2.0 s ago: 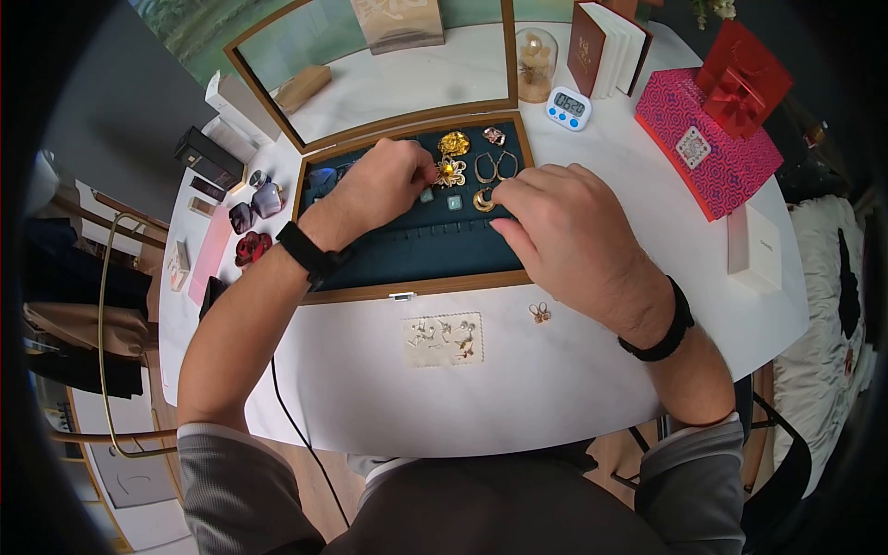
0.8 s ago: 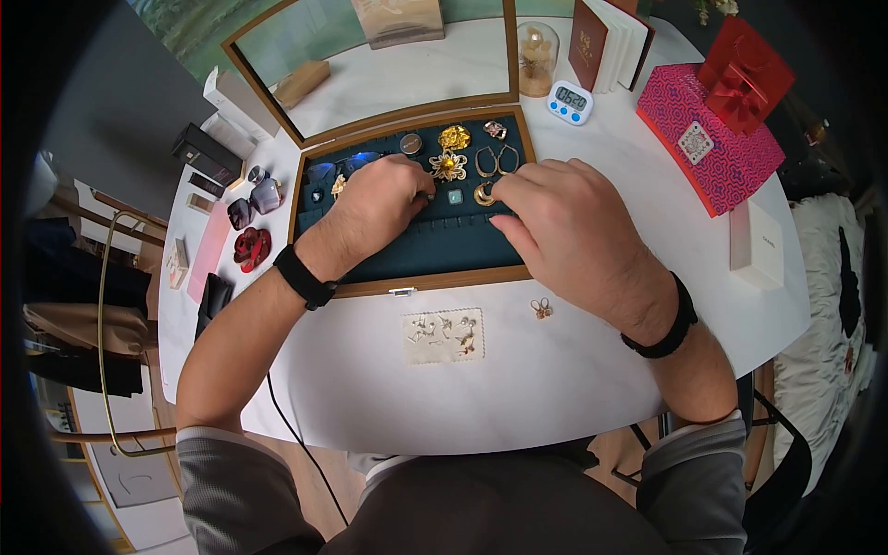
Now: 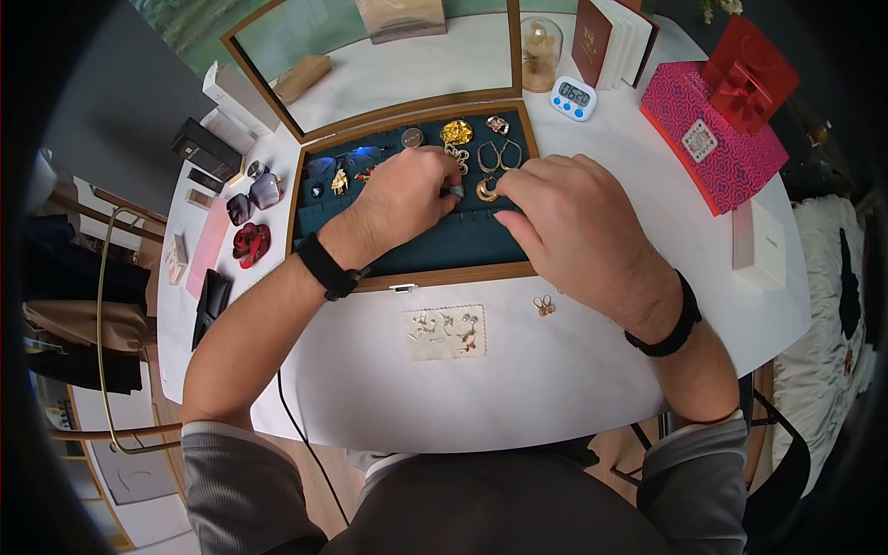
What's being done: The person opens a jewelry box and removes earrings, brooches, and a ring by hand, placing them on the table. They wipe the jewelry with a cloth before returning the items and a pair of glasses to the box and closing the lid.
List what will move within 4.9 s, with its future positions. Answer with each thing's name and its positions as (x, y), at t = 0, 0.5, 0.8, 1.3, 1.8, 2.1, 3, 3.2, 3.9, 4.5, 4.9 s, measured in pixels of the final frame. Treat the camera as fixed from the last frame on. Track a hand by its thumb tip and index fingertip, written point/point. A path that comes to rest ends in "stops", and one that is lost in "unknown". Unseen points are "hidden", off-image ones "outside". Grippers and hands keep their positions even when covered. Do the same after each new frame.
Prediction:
gold hoop earring with bar drop: hidden hidden hidden (596, 224) (596, 224) (596, 224) (587, 236) (584, 228) (393, 198) (384, 190) (391, 189)
gold hoop earring with bar drop: hidden hidden hidden (602, 223) (602, 223) (602, 223) (589, 234) (587, 227) (396, 205) (396, 204) (400, 197)
left hand: (449, 202)/(448, 186) (446, 196)/(447, 178) (439, 187)/(442, 167) (432, 319)/(425, 320) (434, 347)/(395, 336) (432, 355)/(397, 347) (437, 349)/(400, 340) (435, 337)/(399, 332) (399, 270)/(389, 247) (400, 260)/(383, 219) (398, 258)/(381, 211)
right hand: (509, 216)/(514, 201) (506, 213)/(516, 204) (507, 211)/(520, 204) (604, 113)/(609, 101) (663, 235)/(661, 221) (639, 237)/(636, 221) (606, 223)/(602, 224) (608, 221)/(603, 215) (410, 206)/(399, 199) (395, 193)/(396, 191) (411, 196)/(404, 188)

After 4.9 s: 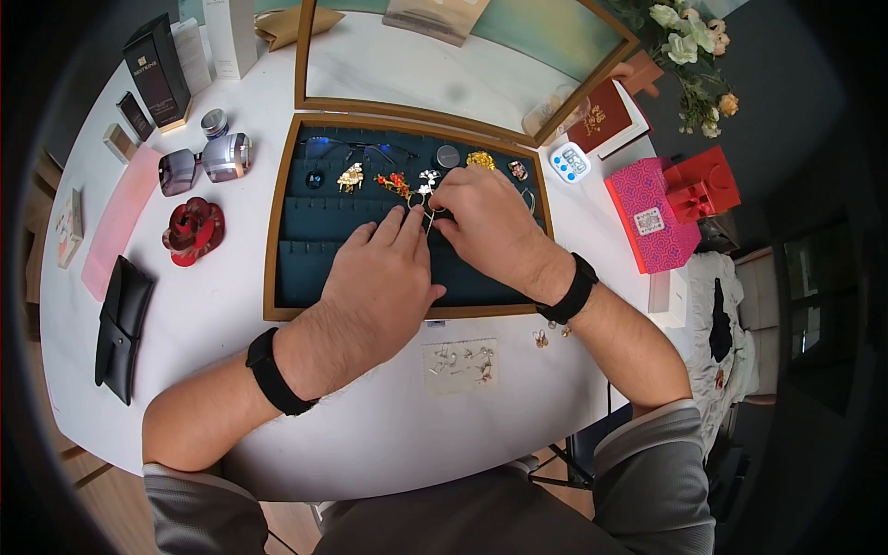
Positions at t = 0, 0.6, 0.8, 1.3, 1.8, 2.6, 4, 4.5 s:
gold hoop earring with bar drop: (418, 205) (420, 208) (428, 224) (421, 214) (426, 216) (431, 225) stops
gold hoop earring with bar drop: (430, 218) (433, 219) (432, 224) (434, 225) (429, 217) (431, 223) (426, 226) (484, 208)
left hand: (427, 287)/(413, 229) (423, 282)/(418, 231) (407, 248)/(415, 213) (396, 257)/(407, 228) (397, 207)/(403, 192) (420, 211)/(414, 197) (424, 208)/(419, 202) (426, 210)/(424, 200)
right hand: (444, 220)/(439, 210) (450, 217)/(445, 214) (452, 213)/(448, 212) (441, 207)/(438, 208) (506, 182)/(500, 180) (552, 192)/(551, 194) (485, 198)/(484, 200) (495, 196)/(496, 198)

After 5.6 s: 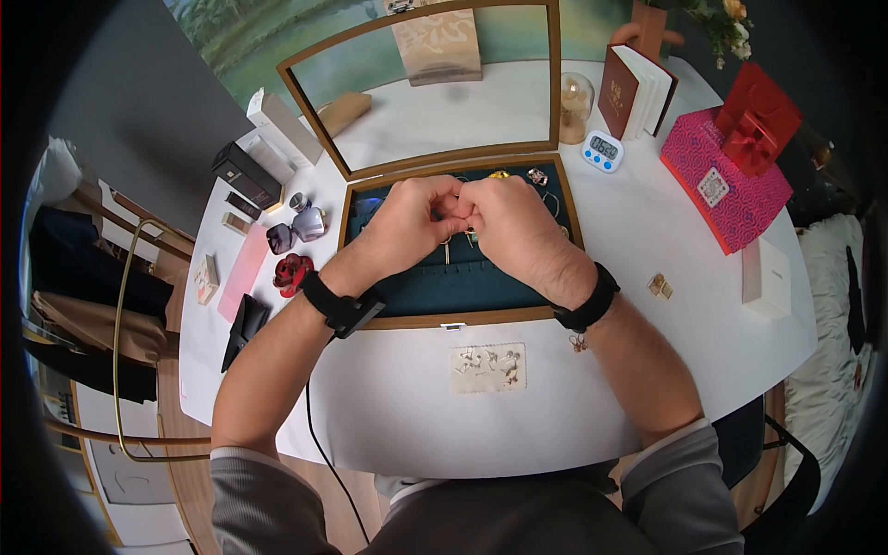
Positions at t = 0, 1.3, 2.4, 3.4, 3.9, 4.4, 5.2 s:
gold square drop earring: (663, 287) (663, 287) (663, 287) (659, 283) (641, 287) (550, 250) (359, 204)
gold square drop earring: (656, 284) (656, 284) (656, 284) (654, 282) (638, 287) (543, 240) (358, 220)
left hand: (466, 226)/(468, 212) (455, 224)/(459, 223) (441, 229)/(441, 224) (375, 241)/(374, 224) (381, 245)/(382, 223) (409, 259)/(419, 205) (365, 231)/(395, 208)
right hand: (472, 216)/(466, 216) (484, 200)/(487, 202) (493, 183)/(498, 185) (656, 297)/(655, 274) (646, 291)/(648, 289) (568, 253)/(565, 247) (393, 214)/(391, 206)

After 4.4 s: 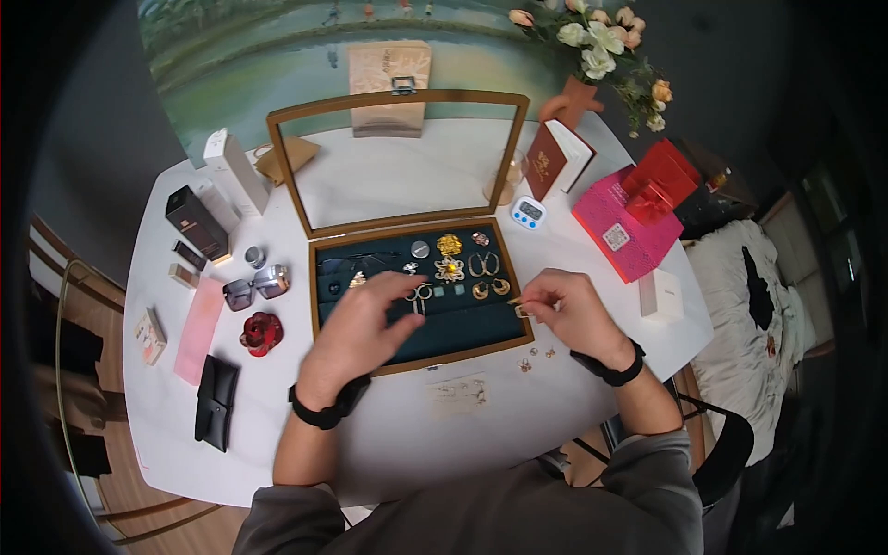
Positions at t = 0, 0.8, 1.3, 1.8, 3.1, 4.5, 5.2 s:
gold square drop earring: (522, 309) (398, 289) (416, 294) (413, 291) (418, 289) (399, 306) (395, 309)
gold square drop earring: (516, 302) (371, 293) (387, 297) (389, 300) (388, 297) hidden hidden
left hand: (416, 322)/(422, 279) (368, 299)/(397, 280) (411, 302)/(414, 292) (404, 298)/(407, 291) (405, 296)/(407, 292) (387, 308)/(387, 303) (381, 307)/(382, 308)
right hand: (527, 307)/(526, 304) (413, 291)/(412, 285) (422, 288)/(420, 286) (419, 292)/(413, 285) (423, 275)/(418, 269) (400, 293)/(397, 289) (400, 293)/(397, 291)

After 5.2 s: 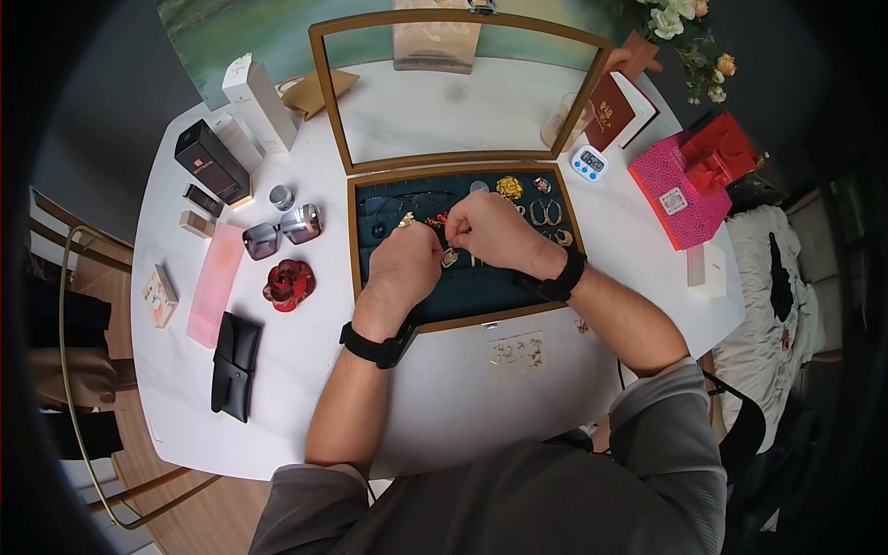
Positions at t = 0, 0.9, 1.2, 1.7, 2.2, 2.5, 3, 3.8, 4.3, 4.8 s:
gold square drop earring: hidden hidden hidden hidden hidden hidden (433, 238) (518, 254) (517, 253) (530, 256)
left hand: (432, 254)/(433, 255) (433, 263)/(429, 259) (425, 258)/(427, 258) (431, 256)/(436, 250) (431, 258)/(435, 256) (427, 256)/(431, 255) (425, 240)/(448, 232) (502, 257)/(526, 229) (502, 262)/(528, 234) (519, 268)/(518, 256)
right hand: (456, 239)/(453, 236) (454, 239)/(451, 241) (451, 241)/(448, 244) (457, 231)/(457, 232) (456, 241)/(454, 241) (472, 222)/(473, 223) (495, 252)/(499, 248) (532, 261)/(538, 253) (535, 257)/(536, 252) (542, 248)/(544, 249)

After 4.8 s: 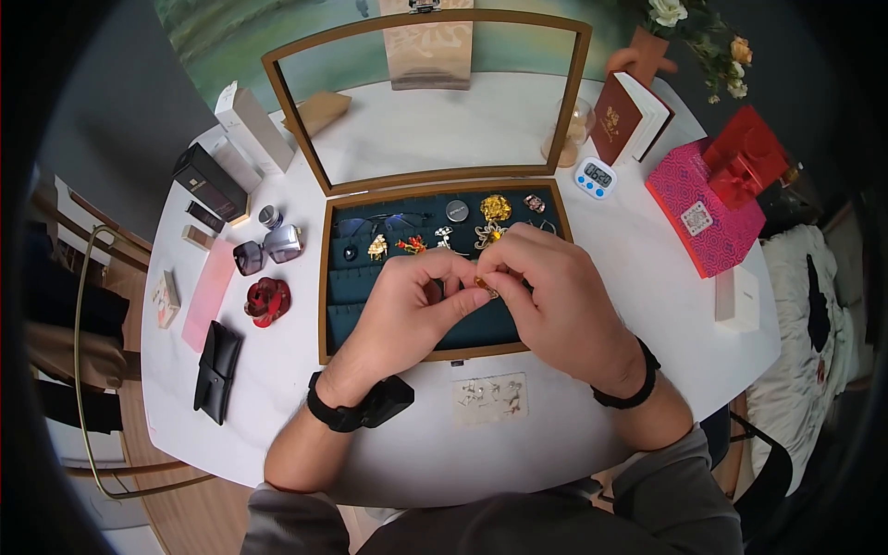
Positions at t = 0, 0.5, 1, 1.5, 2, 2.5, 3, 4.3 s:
gold square drop earring: (486, 284) (489, 290) (473, 271) (470, 274) (391, 259) (394, 286) stops
left hand: (478, 299)/(480, 285) (481, 291)/(476, 258) (465, 269)/(461, 252) (460, 267)/(456, 252) (387, 246)/(386, 240) (388, 275)/(388, 273) (387, 275)/(389, 269) (388, 274)/(380, 270)
right hand: (493, 274)/(494, 276) (495, 273)/(496, 271) (477, 285)/(487, 270) stops

